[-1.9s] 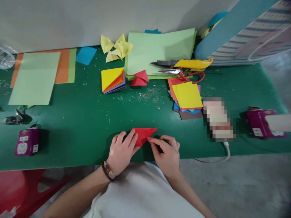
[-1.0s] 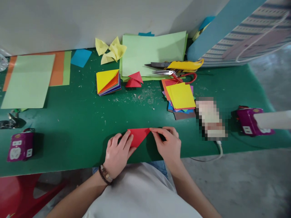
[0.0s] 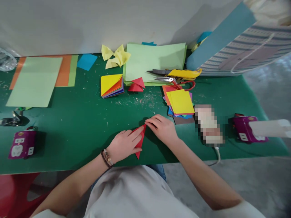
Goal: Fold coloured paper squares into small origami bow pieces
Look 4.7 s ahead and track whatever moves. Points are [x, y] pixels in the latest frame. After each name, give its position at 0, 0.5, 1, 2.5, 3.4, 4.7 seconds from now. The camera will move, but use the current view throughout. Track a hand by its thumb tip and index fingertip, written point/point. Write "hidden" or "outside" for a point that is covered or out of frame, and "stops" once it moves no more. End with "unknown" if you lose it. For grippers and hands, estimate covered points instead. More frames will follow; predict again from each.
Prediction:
left hand: [140, 150]/[140, 136] [142, 150]/[142, 126] [139, 143]/[142, 128] [140, 158]/[143, 128] [143, 156]/[141, 131] [135, 142]/[141, 125]
right hand: [146, 122]/[145, 123] [146, 130]/[145, 132] [143, 144]/[143, 146] [145, 131]/[146, 134] [144, 119]/[145, 120] [145, 159]/[144, 159]

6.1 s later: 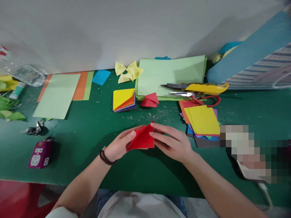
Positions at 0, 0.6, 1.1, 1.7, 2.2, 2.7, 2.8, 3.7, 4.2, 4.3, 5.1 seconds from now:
red origami paper square: [143, 137] [142, 138] [145, 132] [146, 135] [146, 145] [144, 153] stops
left hand: [136, 131]/[145, 127] [124, 123]/[135, 123] [141, 153]/[132, 117] [146, 145]/[141, 136] [140, 155]/[145, 156] [135, 158]/[133, 146] [134, 157]/[137, 149] [142, 171]/[145, 159] [142, 170]/[145, 158] unknown
right hand: [156, 139]/[149, 136] [156, 142]/[153, 141] [157, 138]/[158, 137] [156, 139]/[155, 138] [161, 155]/[157, 153] [155, 154]/[154, 143] [154, 153]/[153, 144] [153, 153]/[150, 148] stops

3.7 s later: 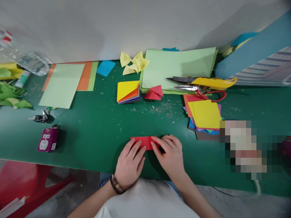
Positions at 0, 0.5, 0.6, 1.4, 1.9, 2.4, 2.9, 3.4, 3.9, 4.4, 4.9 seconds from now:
right hand: [154, 143]/[151, 138] [153, 142]/[152, 138] [153, 142]/[152, 138] [154, 141]/[152, 138] [154, 141]/[151, 137] [151, 146]/[151, 145] [144, 149]/[146, 152] [144, 148]/[146, 153] [147, 145]/[145, 149] [157, 144]/[157, 147] [152, 147]/[152, 151]

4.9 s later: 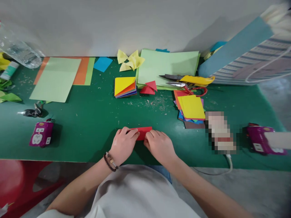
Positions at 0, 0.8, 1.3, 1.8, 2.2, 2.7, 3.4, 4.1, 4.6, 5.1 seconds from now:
right hand: [148, 137]/[148, 141] [159, 137]/[160, 141] [143, 139]/[144, 143] [138, 139]/[139, 142] [134, 139]/[135, 142] [149, 139]/[148, 142] [133, 141]/[133, 145] [130, 141]/[131, 144] [143, 140]/[143, 143] [144, 138]/[144, 142]

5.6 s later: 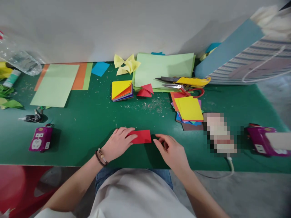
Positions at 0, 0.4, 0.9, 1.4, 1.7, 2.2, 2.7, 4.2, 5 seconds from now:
red origami paper square: [139, 137] [140, 133] [138, 110] [140, 106] [132, 114] [135, 116] [133, 111] [137, 113] [136, 115]
left hand: [132, 142]/[136, 137] [133, 139]/[129, 121] [128, 106]/[127, 109] [132, 108]/[132, 103] [135, 113]/[134, 104] [135, 119]/[137, 108] [127, 113]/[130, 109] [134, 113]/[123, 110] [133, 112]/[123, 108]
right hand: [155, 140]/[155, 138] [150, 134]/[152, 136] [147, 103]/[147, 107] [146, 114]/[145, 112] [134, 134]/[131, 115] [140, 135]/[136, 108] [143, 119]/[136, 117] [144, 110]/[153, 110] [145, 111]/[151, 102]

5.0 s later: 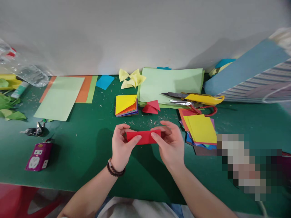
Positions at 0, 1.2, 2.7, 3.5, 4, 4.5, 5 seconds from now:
red origami paper square: [144, 137] [145, 140] [146, 141] [145, 158] stops
left hand: [140, 135]/[129, 128] [139, 138]/[131, 133] [130, 132]/[131, 132] [154, 190]/[149, 164] [154, 189]/[149, 164] stops
right hand: [153, 133]/[160, 123] [152, 136]/[154, 127] [149, 135]/[149, 134] [150, 153]/[148, 156] stops

